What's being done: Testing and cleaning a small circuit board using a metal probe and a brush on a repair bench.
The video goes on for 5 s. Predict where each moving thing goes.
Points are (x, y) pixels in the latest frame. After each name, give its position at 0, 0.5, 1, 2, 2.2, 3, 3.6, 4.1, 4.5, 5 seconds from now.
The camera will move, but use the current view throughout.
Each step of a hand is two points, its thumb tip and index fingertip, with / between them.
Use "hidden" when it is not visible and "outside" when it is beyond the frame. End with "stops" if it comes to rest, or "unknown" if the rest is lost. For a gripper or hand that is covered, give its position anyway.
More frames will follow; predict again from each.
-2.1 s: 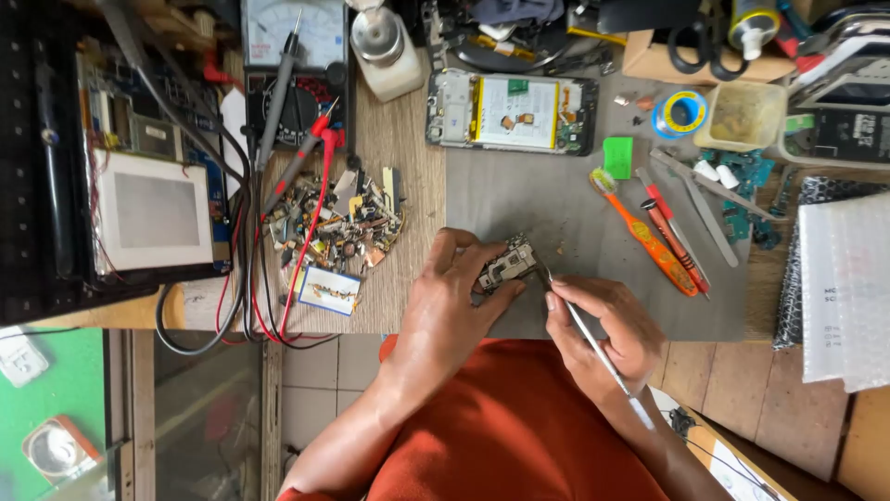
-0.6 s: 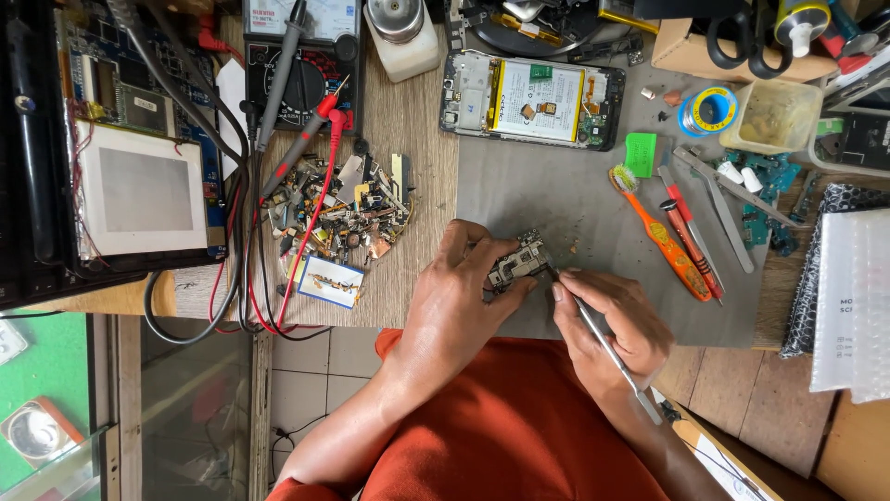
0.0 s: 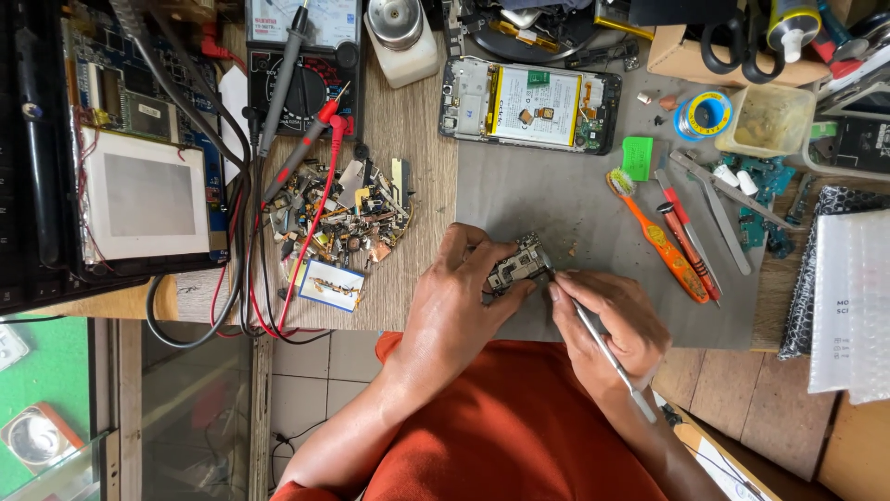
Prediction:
small circuit board: (516, 266) (539, 273) (501, 261) (516, 239) (517, 236) (503, 229) (466, 223) stops
slim metal probe: (601, 344) (640, 342) (643, 344) (592, 336) (597, 336) (631, 350) (614, 337) (618, 355) (570, 361) (610, 348)
left hand: (521, 284)/(510, 248) (506, 269)/(548, 240) (524, 250)/(528, 237) (520, 248)/(500, 204) (521, 248)/(501, 204) (499, 238)/(485, 197) (453, 232)/(427, 192) (461, 234)/(436, 197) stops
right hand: (556, 283)/(561, 282) (614, 299)/(623, 290) (613, 294)/(622, 285) (556, 288)/(551, 283) (563, 285)/(558, 285) (605, 299)/(607, 289) (601, 305)/(581, 307) (594, 308)/(579, 313) (551, 333)/(542, 325) (591, 308)/(586, 314)

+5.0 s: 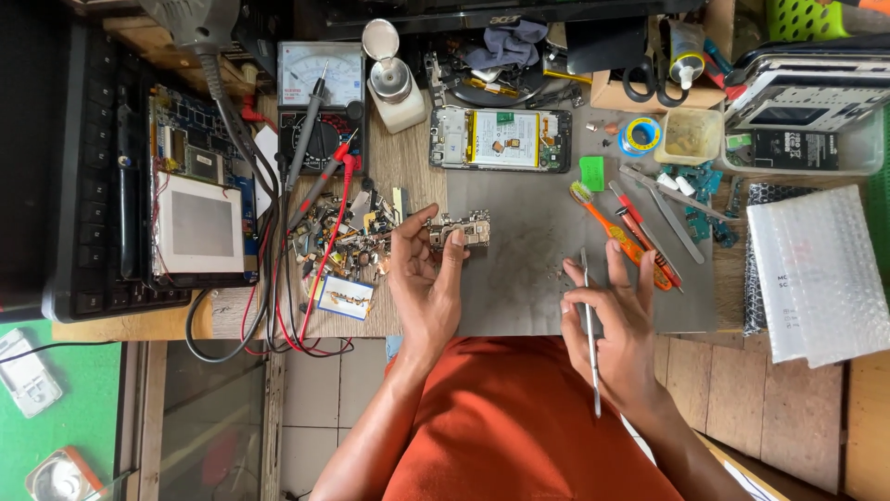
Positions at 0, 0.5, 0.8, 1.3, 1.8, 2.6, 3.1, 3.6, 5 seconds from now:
slim metal probe: (590, 331) (592, 349) (585, 346) (567, 339) (577, 344) (580, 334) (561, 344) (574, 351) (574, 349)
right hand: (569, 299)/(565, 303) (567, 318)/(569, 317) (561, 319)/(561, 314) (551, 313)/(546, 312) (562, 315)/(555, 315) (560, 306)/(554, 300) (541, 317)/(533, 314) (558, 320)/(542, 319) (550, 321)/(545, 317)

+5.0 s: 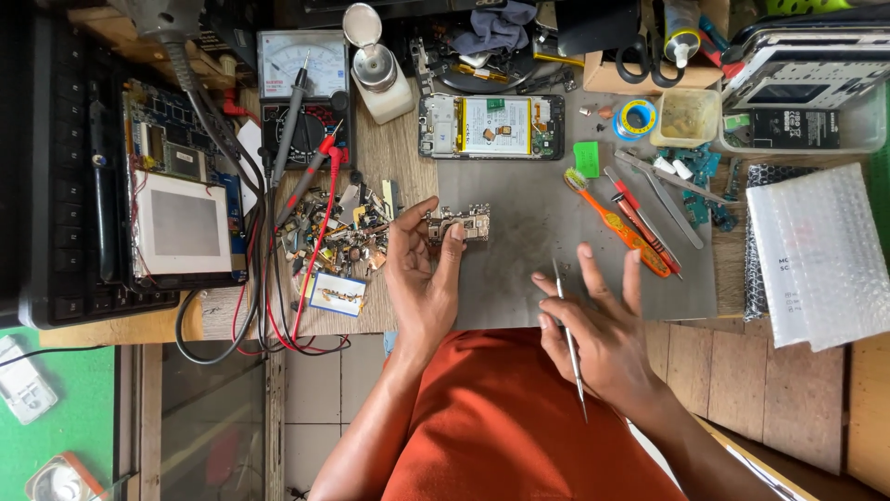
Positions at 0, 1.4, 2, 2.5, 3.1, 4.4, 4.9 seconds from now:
slim metal probe: (570, 340) (614, 331) (602, 338) (606, 325) (599, 315) stops
right hand: (545, 312)/(540, 308) (584, 295)/(585, 297) (577, 302)/(576, 310) (583, 290)/(578, 299) (569, 277)/(573, 286) (565, 271)/(574, 288) (581, 288)/(575, 306)

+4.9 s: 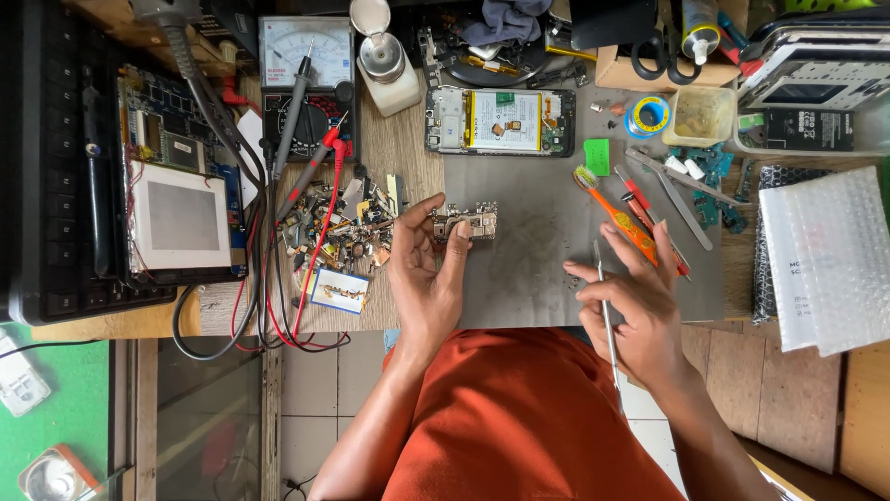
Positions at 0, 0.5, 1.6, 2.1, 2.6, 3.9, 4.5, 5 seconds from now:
small circuit board: (466, 223) (466, 222) (467, 221) (467, 221) (470, 222) (508, 231) (520, 241) (520, 235)
slim metal probe: (606, 315) (624, 327) (610, 289) (610, 280) (632, 277) (621, 286) (639, 294) (675, 283)
left hand: (458, 229)/(437, 200) (459, 228)/(438, 200) (463, 227)/(442, 199) (464, 227)/(442, 199) (466, 227)/(446, 201) (506, 238)/(490, 205) (521, 248)/(502, 207) (526, 259)/(497, 203)
right hand: (589, 289)/(582, 307) (598, 291)/(592, 305) (551, 301)/(600, 265) (574, 257)/(610, 253) (603, 253)/(631, 255) (563, 276)/(621, 263) (592, 274)/(636, 258) (641, 251)/(655, 251)

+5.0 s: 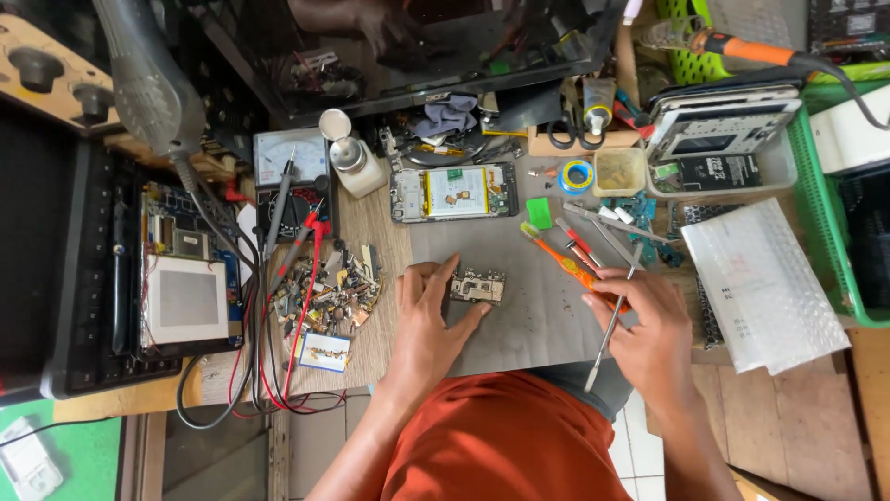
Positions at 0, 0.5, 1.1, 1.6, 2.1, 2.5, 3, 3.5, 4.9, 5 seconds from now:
slim metal probe: (615, 316) (624, 294) (564, 346) (566, 349) (567, 326) (573, 341) (565, 327) (577, 340) (568, 332) (576, 333)
orange toothbrush: (570, 266) (588, 262) (548, 308) (544, 310) (545, 290) (545, 305) (543, 292) (552, 300) (540, 295) (547, 299)
left hand: (484, 307)/(454, 261) (479, 299)/(465, 265) (478, 292)/(472, 265) stops
right hand: (583, 291)/(592, 289) (617, 286)/(614, 276) (556, 321)/(541, 298) (556, 324)/(536, 305) (571, 298)/(535, 284) (564, 314)/(538, 301) (562, 301)/(535, 287) (563, 312)/(542, 294) (556, 311)/(530, 290) (560, 311)/(536, 295)

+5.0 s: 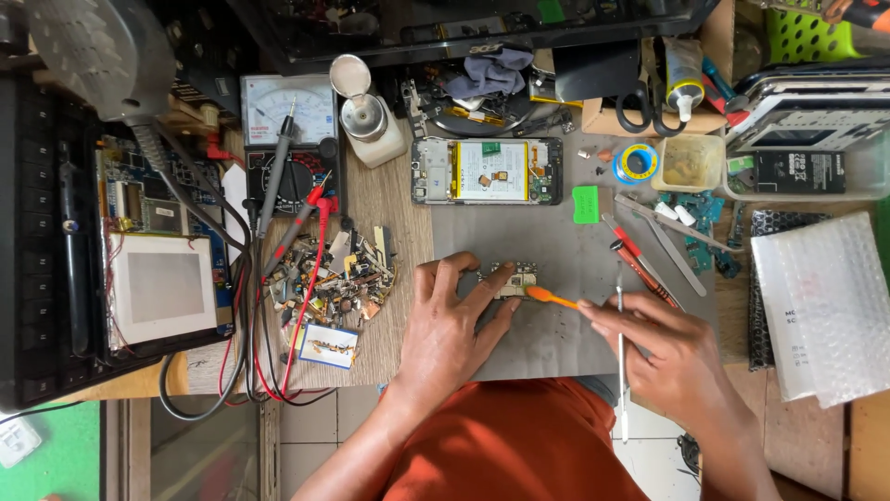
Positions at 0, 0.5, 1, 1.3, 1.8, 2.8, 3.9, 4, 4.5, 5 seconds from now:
slim metal probe: (622, 355) (613, 348) (617, 339) (614, 343) (624, 348) (594, 341) (580, 337) (590, 341) (584, 345) (604, 344)
orange toothbrush: (590, 310) (584, 303) (590, 294) (586, 295) (594, 303) (565, 298) (551, 302) (557, 306) (552, 311) (574, 299)
left hand: (513, 299)/(509, 267) (513, 297)/(510, 266) (513, 299)/(510, 266) (512, 301)/(498, 247) (510, 301)/(481, 247) (504, 306)/(486, 248) (480, 313)/(485, 249) stops
right hand: (602, 324)/(580, 307) (597, 318)/(575, 297) (610, 308)/(583, 290) (605, 308)/(578, 292) (603, 318)/(588, 295) (584, 310)/(554, 301) (566, 310)/(534, 300) (575, 317)/(545, 306) (570, 321)/(540, 314) (588, 312)/(561, 300)

